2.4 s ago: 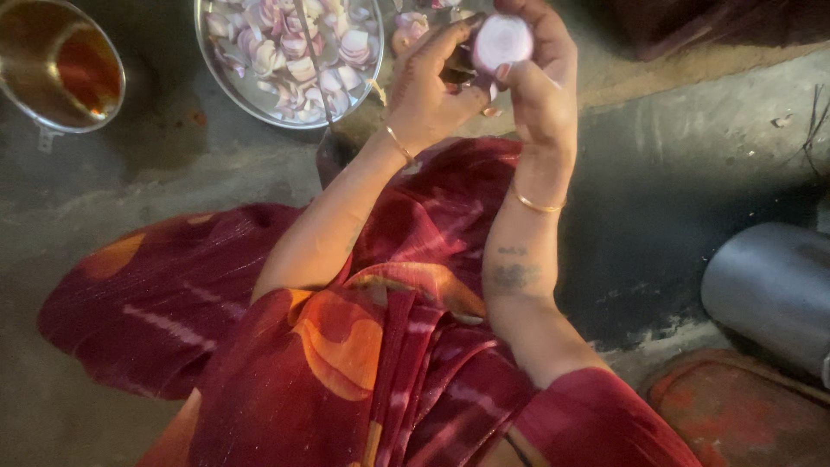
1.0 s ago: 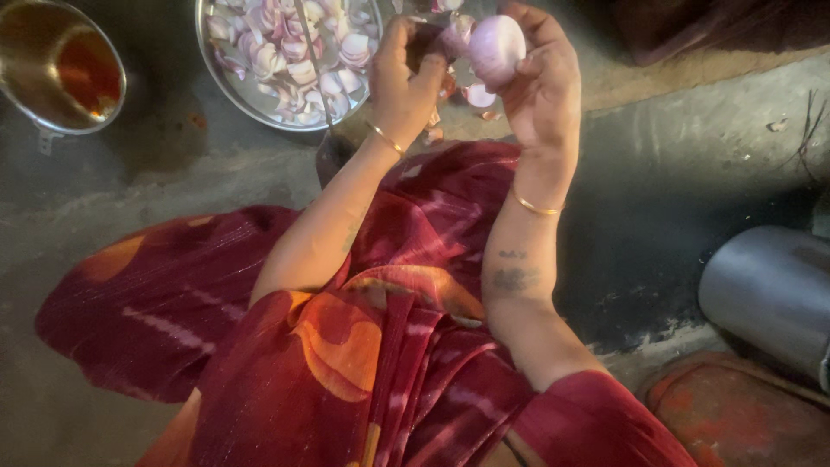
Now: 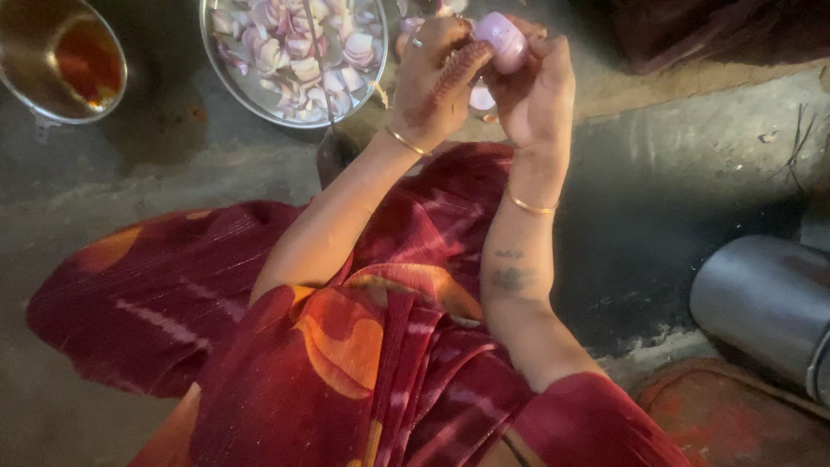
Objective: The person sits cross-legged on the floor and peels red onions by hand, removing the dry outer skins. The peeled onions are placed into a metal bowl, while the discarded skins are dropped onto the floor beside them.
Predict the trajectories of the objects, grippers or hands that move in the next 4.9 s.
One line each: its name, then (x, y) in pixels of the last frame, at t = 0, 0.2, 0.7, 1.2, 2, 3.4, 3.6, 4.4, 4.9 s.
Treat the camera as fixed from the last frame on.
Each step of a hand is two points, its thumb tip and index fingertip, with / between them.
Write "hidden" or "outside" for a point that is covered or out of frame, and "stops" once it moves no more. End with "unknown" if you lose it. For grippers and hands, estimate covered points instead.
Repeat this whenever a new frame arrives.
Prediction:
peeled red onion: (501, 42) (498, 42) (503, 43) (525, 35) (527, 28) (317, 40) (322, 33) (349, 29) (318, 25)
left hand: (483, 59)/(493, 45) (477, 72)/(484, 55) (463, 66)/(480, 41) (454, 92)/(465, 57) (474, 67)/(477, 30) (323, 59)/(304, 12) (331, 52)/(310, 11) (277, 47)/(260, 46) (325, 39)/(309, 13)
right hand: (543, 36)/(509, 21) (540, 39)/(505, 24) (548, 41)/(520, 22) (552, 39)/(545, 6) (554, 33)/(547, 1) (318, 66)/(331, 21) (315, 48)/(331, 16) (371, 19)/(355, 6) (335, 45)/(340, 4)

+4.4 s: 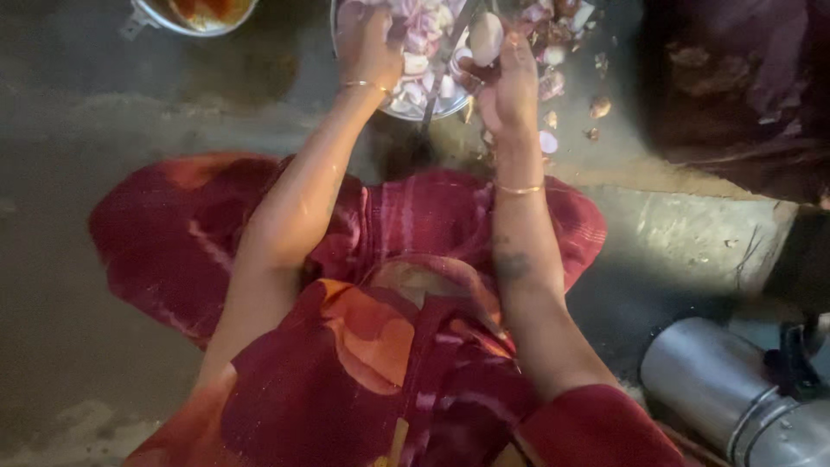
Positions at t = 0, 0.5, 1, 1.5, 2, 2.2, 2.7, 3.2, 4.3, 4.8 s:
peeled red onion: (485, 38) (465, 23) (443, 28) (448, 25) (456, 34) (462, 29) (462, 34) (461, 35) (465, 44) (479, 38)
left hand: (401, 26)/(387, 18) (468, 38)/(459, 9) (450, 44)/(436, 25) (453, 40)/(437, 9) (460, 49)/(450, 28) (468, 44)/(454, 18) (466, 49)/(461, 30) (463, 49)/(459, 33) (459, 56)/(457, 38) (477, 50)/(472, 34)
right hand: (514, 37)/(497, 20) (473, 47)/(494, 14) (459, 51)/(468, 43) (465, 51)/(474, 34) (468, 58)/(487, 18) (470, 53)/(492, 17) (468, 62)/(487, 24) (467, 58)/(485, 31) (465, 65)/(484, 31) (478, 57)/(499, 23)

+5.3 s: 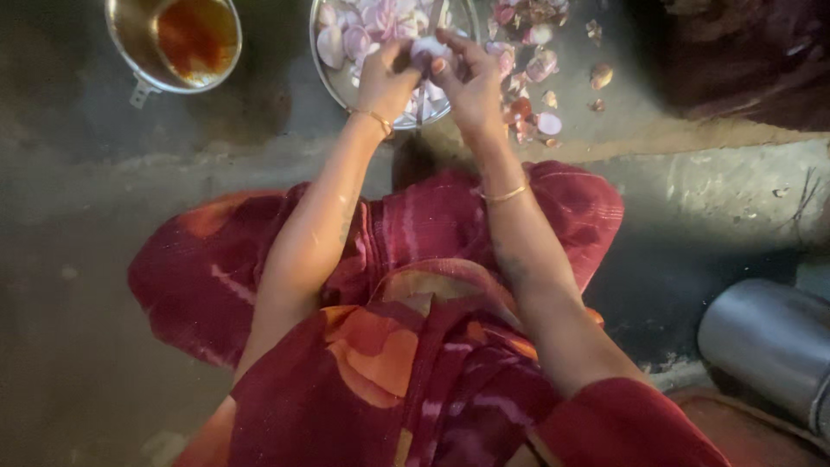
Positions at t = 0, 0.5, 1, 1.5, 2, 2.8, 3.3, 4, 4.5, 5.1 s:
peeled red onion: (429, 51) (411, 65) (422, 56) (434, 39) (436, 38) hidden hidden hidden hidden hidden
peeled red onion half: (329, 45) (329, 45) (329, 45) (329, 45) (329, 45) (329, 45) (359, 44) (414, 42) (424, 33) (412, 37)
left hand: (425, 61)/(425, 47) (416, 59)/(419, 64) (424, 46)/(419, 52) (433, 44)/(427, 51) (426, 41)/(427, 53) (421, 66)/(412, 74) (352, 23)/(344, 6) (431, 75)/(403, 23) (425, 55)/(421, 17) (426, 51)/(409, 10)
right hand: (432, 61)/(441, 32) (423, 60)/(434, 36) (427, 61)/(439, 40) (434, 53)/(442, 33) (433, 54)/(443, 28) (433, 83)/(431, 82) (470, 29)/(463, 47) (422, 64)/(425, 32) (432, 53)/(445, 48) (433, 50)/(439, 28)

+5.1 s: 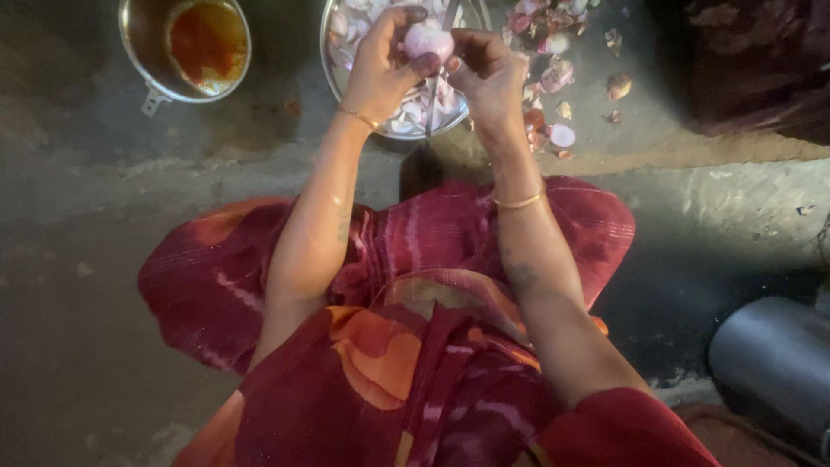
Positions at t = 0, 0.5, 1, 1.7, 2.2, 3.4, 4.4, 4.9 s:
peeled red onion half: (428, 43) (412, 59) (432, 35) (436, 40) (434, 48) (432, 48) (446, 52) (431, 69)
left hand: (440, 58)/(425, 17) (421, 74)/(412, 55) (445, 53)/(430, 22) (444, 53)/(436, 29) (440, 56)/(432, 38) (437, 53)/(432, 42) (444, 58)/(443, 55) (437, 66)/(436, 66)
right hand: (448, 57)/(455, 34) (446, 72)/(461, 52) (448, 58)/(460, 24) (450, 62)/(463, 26) (447, 67)/(462, 28) (438, 65)/(453, 36) (447, 70)/(463, 36) (441, 76)/(452, 47)

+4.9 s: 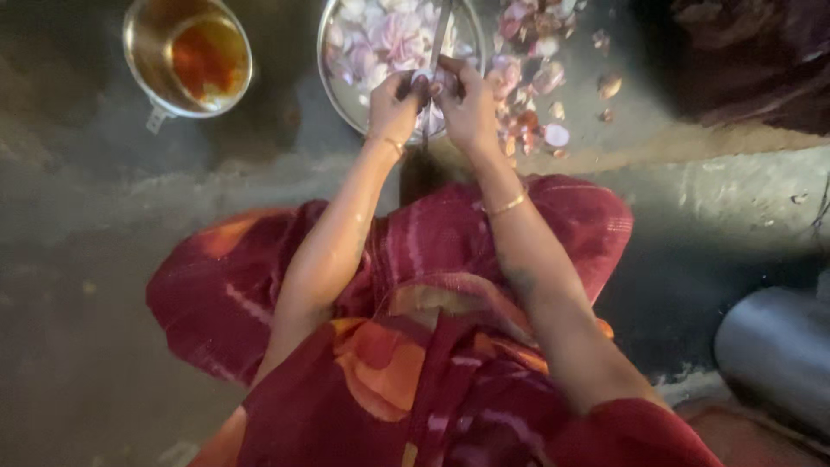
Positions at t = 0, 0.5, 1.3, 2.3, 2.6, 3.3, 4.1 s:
peeled red onion half: (421, 79) (425, 87) (427, 90) (449, 56) (449, 59) hidden hidden
left hand: (427, 76)/(427, 75) (427, 79)/(429, 81) (429, 83)/(425, 85) (441, 68)/(442, 58) (442, 73)/(438, 68) (421, 97)/(412, 107) (393, 52)/(390, 48)
right hand: (432, 85)/(441, 56) (429, 84)/(439, 59) (435, 86)/(444, 62) (447, 70)/(446, 58) (451, 71)/(447, 63) (432, 98)/(428, 96) (471, 61)/(446, 49)

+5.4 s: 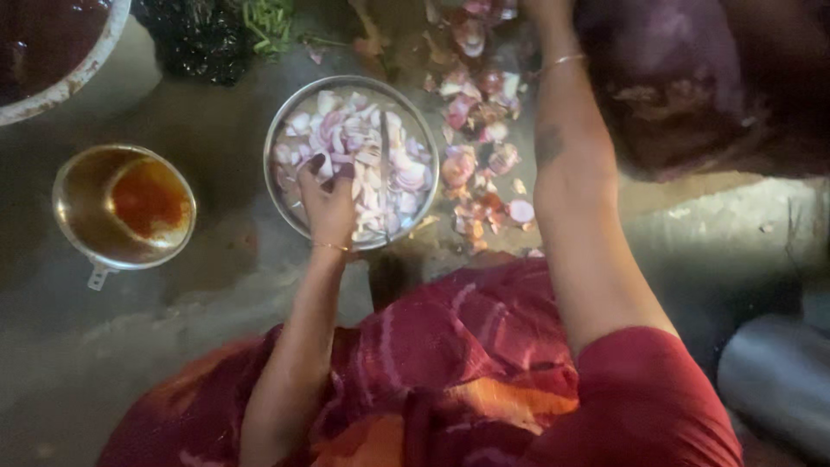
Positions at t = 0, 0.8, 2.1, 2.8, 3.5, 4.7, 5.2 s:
unpeeled brown-skinned onion: hidden (572, 128) (448, 239) (423, 216) (419, 224) (405, 215) (421, 226)
left hand: (347, 166)/(325, 156) (359, 181)/(325, 161) (445, 277)/(430, 220) (431, 243)/(415, 203) (423, 250)/(411, 215) (408, 241)/(393, 227) (428, 253)/(409, 225)
right hand: (522, 0)/outside (535, 142)/(575, 106) (495, 252)/(504, 208) (444, 220)/(439, 201) (438, 226)/(430, 204) (430, 222)/(424, 209) (452, 232)/(447, 214)

